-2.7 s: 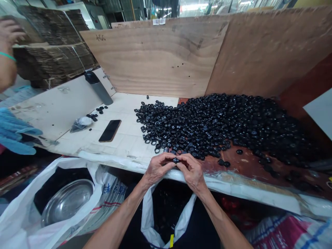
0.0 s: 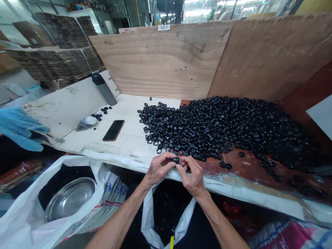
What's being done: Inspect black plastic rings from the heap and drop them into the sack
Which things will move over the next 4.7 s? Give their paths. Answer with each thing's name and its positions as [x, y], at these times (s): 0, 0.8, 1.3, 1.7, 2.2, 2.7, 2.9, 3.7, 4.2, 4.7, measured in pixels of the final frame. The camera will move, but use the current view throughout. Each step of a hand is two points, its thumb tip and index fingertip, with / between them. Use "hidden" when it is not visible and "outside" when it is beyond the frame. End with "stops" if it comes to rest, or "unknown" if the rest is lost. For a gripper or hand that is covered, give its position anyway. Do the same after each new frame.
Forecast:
black plastic ring: [176, 160] [170, 182] [173, 195] hidden hidden hidden hidden hidden hidden hidden
black plastic ring: hidden hidden hidden [176, 156] [175, 161] [176, 161] [177, 162] [177, 182] [177, 192] hidden
small black plastic insert: hidden hidden hidden [194, 156] [192, 161] [193, 162] [191, 167] hidden hidden hidden
left hand: [175, 163]/[177, 159] [168, 186]/[171, 180] [173, 200]/[176, 193] [176, 158]/[177, 153] [177, 163]/[178, 161] [177, 163]/[180, 159] [178, 166]/[179, 159] [175, 186]/[174, 177] [173, 197]/[178, 188] [183, 165]/[187, 161]
right hand: [179, 164]/[179, 166] [174, 182]/[173, 183] [182, 185]/[181, 186] [195, 159]/[194, 153] [193, 163]/[191, 159] [194, 164]/[192, 159] [191, 168]/[190, 161] [179, 188]/[178, 183] [180, 197]/[179, 193] [194, 163]/[194, 158]

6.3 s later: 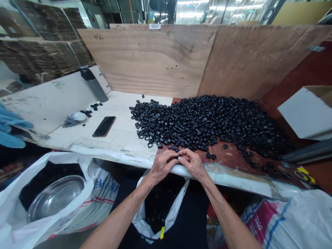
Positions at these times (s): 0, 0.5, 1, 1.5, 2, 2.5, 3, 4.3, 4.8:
black plastic ring: [177, 156] [170, 150] [173, 153] [174, 153] [173, 155] [174, 154] [174, 155] [174, 153] [164, 178]
left hand: [177, 160]/[180, 156] [168, 151]/[171, 148] [173, 156]/[171, 151] [173, 157]/[174, 152] [174, 157]/[175, 152] [174, 157]/[176, 152] [174, 158]/[177, 153] [173, 157]/[175, 153] [162, 181]/[166, 175]
right hand: [179, 158]/[178, 155] [181, 153]/[178, 150] [177, 155]/[174, 151] [177, 155]/[176, 152] [175, 154]/[177, 155] [178, 155]/[176, 154] [177, 153]/[176, 150] [177, 156]/[176, 156] [171, 169]/[171, 171]

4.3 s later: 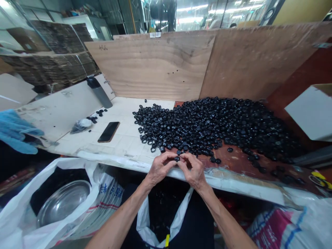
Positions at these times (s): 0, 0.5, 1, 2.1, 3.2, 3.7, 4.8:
black plastic ring: [177, 158] [168, 184] hidden hidden hidden hidden hidden
left hand: [176, 162]/[178, 158] [166, 187]/[170, 181] [165, 156]/[167, 154] [171, 157]/[172, 149] [171, 161]/[172, 156] stops
right hand: [181, 161]/[179, 161] [174, 174]/[174, 177] [177, 155]/[176, 156] [177, 156]/[176, 153] [175, 158]/[176, 163] [174, 158]/[177, 162] [175, 158]/[174, 157]

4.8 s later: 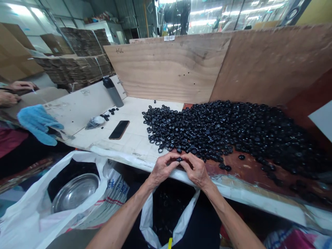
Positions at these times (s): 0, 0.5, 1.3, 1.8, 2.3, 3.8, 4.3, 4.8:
black plastic ring: [179, 160] [174, 183] hidden hidden hidden hidden hidden hidden
black plastic ring: hidden hidden [169, 154] [176, 156] [176, 156] hidden hidden [175, 158]
left hand: [179, 162]/[181, 157] [172, 185]/[176, 180] [170, 157]/[171, 153] [175, 160]/[174, 153] [175, 160]/[175, 155] unknown
right hand: [183, 161]/[181, 159] [181, 170]/[183, 172] [187, 155]/[187, 155] [180, 157]/[179, 154] [179, 159]/[178, 156] unknown

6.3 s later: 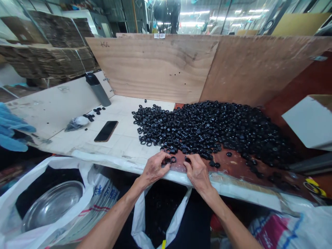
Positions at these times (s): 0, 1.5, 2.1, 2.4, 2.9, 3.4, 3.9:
black plastic ring: [173, 160] [179, 162] stops
left hand: [168, 163]/[171, 159] [176, 165]/[180, 164] [176, 162]/[179, 160] [176, 161]/[180, 160] [180, 165]/[181, 158] stops
right hand: [188, 161]/[186, 159] [183, 161]/[180, 159] [183, 162]/[180, 159] [184, 162]/[181, 159] [184, 161]/[180, 160] [183, 162]/[182, 168] [183, 164]/[185, 169]

